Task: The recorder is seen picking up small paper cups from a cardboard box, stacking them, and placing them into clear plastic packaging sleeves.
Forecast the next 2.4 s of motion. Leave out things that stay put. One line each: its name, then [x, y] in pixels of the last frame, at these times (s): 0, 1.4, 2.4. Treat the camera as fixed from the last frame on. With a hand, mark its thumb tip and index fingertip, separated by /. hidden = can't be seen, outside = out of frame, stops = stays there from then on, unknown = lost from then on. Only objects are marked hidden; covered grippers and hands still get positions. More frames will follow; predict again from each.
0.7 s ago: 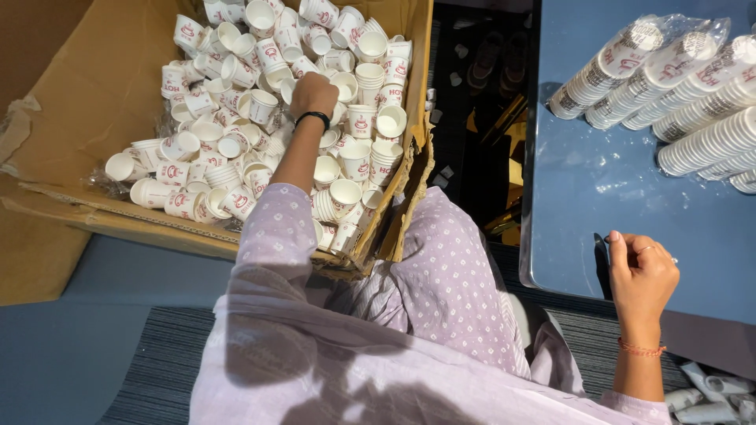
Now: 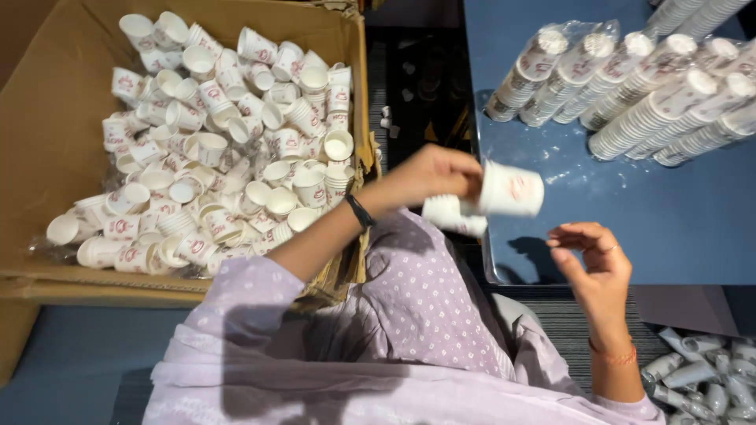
short stack of white paper cups: [455, 215] [476, 253] [490, 242]
nested white paper cups: [508, 190] [567, 223] [567, 223]
white paper cup with red print: hidden [591, 222] [528, 251]
left hand: [468, 188]/[487, 179] [501, 235]/[489, 243] [498, 254]/[507, 232]
right hand: [555, 245]/[566, 232] [585, 244]/[607, 211] [527, 272]/[552, 245]

